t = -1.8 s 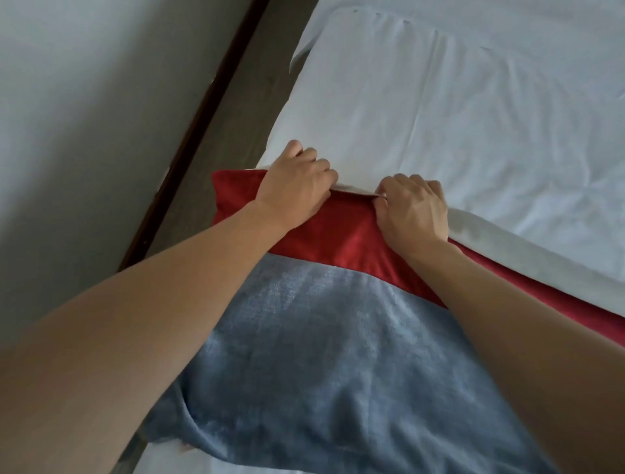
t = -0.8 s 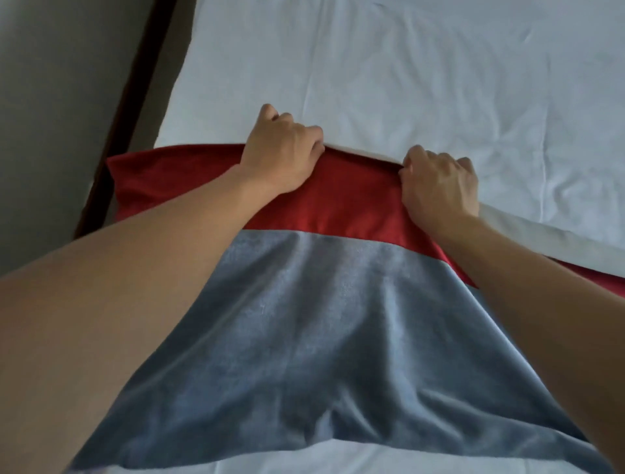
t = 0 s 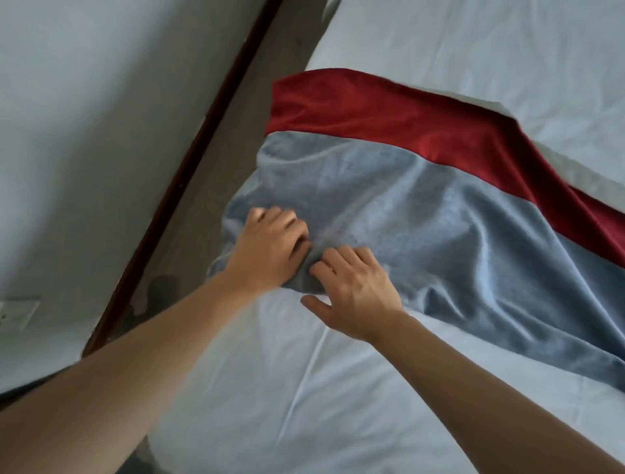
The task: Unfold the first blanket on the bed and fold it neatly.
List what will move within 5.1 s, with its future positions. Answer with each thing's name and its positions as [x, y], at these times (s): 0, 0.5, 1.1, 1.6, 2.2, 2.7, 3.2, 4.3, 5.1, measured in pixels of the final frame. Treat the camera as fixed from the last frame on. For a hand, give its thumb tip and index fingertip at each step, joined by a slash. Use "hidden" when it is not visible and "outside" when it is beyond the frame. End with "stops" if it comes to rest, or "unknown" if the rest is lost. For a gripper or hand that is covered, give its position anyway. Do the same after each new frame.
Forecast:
blue-grey blanket with red stripe: [439, 215] [404, 221] [381, 182] [345, 203] [339, 197] [307, 212] [391, 221] [569, 301] [575, 279]
left hand: [306, 241]/[297, 241] [259, 251]/[257, 261] [261, 220]/[257, 218] [249, 191]/[243, 197] [263, 176]/[261, 185] [220, 170]/[223, 177] [344, 130]/[345, 120] [559, 185]/[551, 188] [569, 151]/[564, 154]
right hand: [308, 290]/[325, 280] [297, 259]/[296, 268] [266, 185]/[273, 192] [267, 162]/[275, 161] [263, 176]/[273, 180] [218, 161]/[225, 165] [364, 131]/[357, 116] outside outside

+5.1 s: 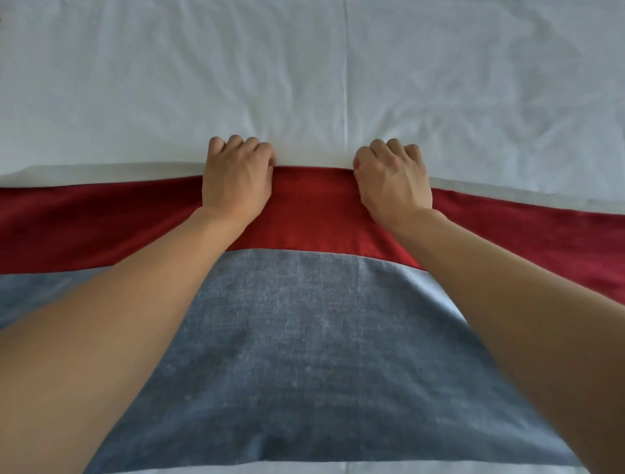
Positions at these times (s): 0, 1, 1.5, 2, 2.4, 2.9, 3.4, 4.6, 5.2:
blue-grey blanket with red stripe: [327, 308] [362, 317] [513, 329] [599, 355] [593, 330] outside outside outside outside
left hand: [261, 162]/[265, 164] outside/[502, 458] outside outside outside outside outside outside outside
right hand: [375, 171]/[371, 172] [566, 470]/[555, 459] outside outside outside outside outside outside outside

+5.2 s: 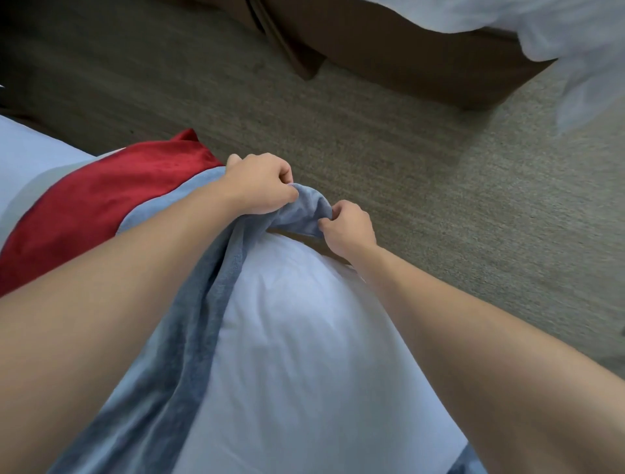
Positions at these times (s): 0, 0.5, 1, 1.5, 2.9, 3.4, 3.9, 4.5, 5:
blue-grey blanket with red stripe: [142, 213] [165, 233] [127, 252] [128, 266] [59, 435] [50, 446] [66, 447] outside [98, 407]
left hand: [294, 187]/[287, 192] [348, 206]/[336, 208] [330, 232]/[322, 223] [347, 223]/[333, 231] [268, 292]/[264, 277] [248, 288]/[256, 287] [248, 315]/[242, 321] [273, 320]/[264, 285] [246, 277]/[242, 243]
right hand: [327, 225]/[328, 223] [366, 211]/[366, 205] [377, 220]/[376, 225] [366, 239]/[356, 230] [335, 252]/[341, 252] [294, 276]/[294, 273] [293, 275]/[309, 279] [292, 295]/[268, 266] [275, 260]/[273, 243]

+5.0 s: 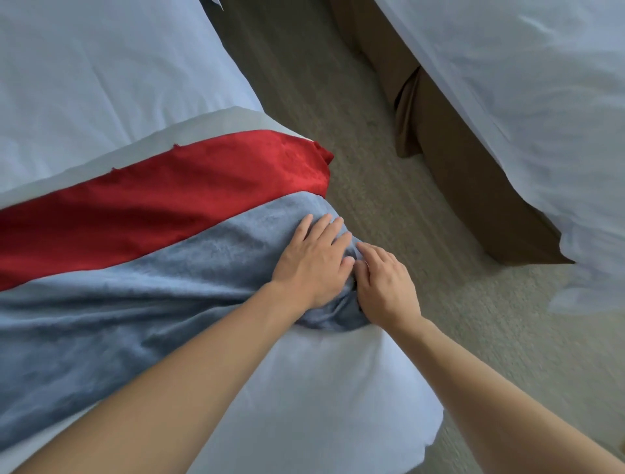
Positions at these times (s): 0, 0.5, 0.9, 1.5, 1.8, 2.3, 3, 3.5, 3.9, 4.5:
blue-grey blanket with red stripe: [166, 269] [209, 246] [214, 233] [162, 217] [138, 242] [93, 285] [13, 313] outside outside outside
left hand: [343, 254]/[338, 232] [259, 137]/[254, 129] [256, 106]/[254, 112] [285, 168]/[284, 163] [282, 185]/[285, 173] [281, 305]/[264, 264] [141, 303]/[129, 263] outside outside outside
right hand: [357, 258]/[354, 247] [280, 184]/[288, 167] [286, 167]/[296, 150] [304, 183]/[308, 174] [312, 212]/[322, 193] [279, 269]/[276, 237] [149, 291]/[152, 247] outside outside outside

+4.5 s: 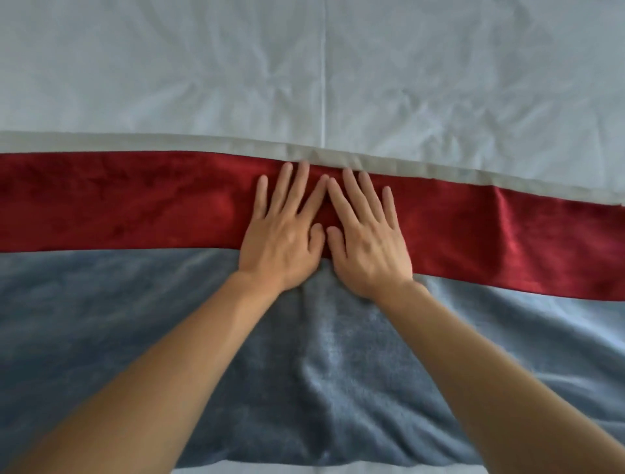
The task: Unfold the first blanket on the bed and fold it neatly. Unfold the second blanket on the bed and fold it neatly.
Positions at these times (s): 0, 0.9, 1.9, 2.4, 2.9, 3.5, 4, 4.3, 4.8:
blue-grey blanket with red stripe: [317, 298] [222, 300] [175, 310] [307, 324] outside outside outside hidden hidden
left hand: [316, 226]/[319, 179] [179, 245]/[169, 197] [131, 237]/[111, 185] [254, 352]/[246, 296] unknown
right hand: [333, 229]/[336, 182] [255, 243]/[270, 196] [189, 241]/[200, 186] [382, 365]/[407, 315] unknown

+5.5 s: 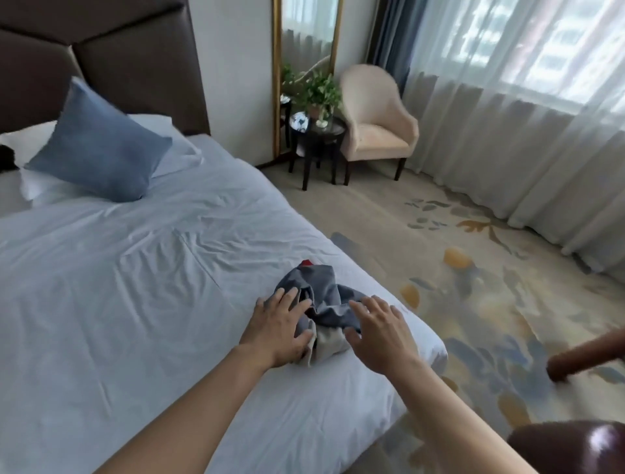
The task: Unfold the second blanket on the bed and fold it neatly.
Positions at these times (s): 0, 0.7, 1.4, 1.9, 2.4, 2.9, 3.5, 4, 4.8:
blue-grey blanket with red stripe and pale lining: [319, 308] [315, 311] [321, 315] [323, 317] [322, 323] [309, 320] [277, 325] [260, 338] [274, 328]
left hand: [312, 324]/[308, 292] [300, 300]/[286, 290] [327, 283]/[321, 288] [293, 284]/[294, 285] [289, 290]/[292, 289] [256, 281]/[255, 285] [174, 318]/[175, 321] [169, 351]/[164, 350] [184, 346]/[183, 353]
right hand: [346, 324]/[348, 301] [313, 291]/[308, 282] [338, 285]/[335, 284] [327, 276]/[317, 272] [322, 275]/[320, 275] [268, 276]/[270, 279] [206, 296]/[209, 299] [169, 332]/[167, 337] [187, 331]/[161, 333]

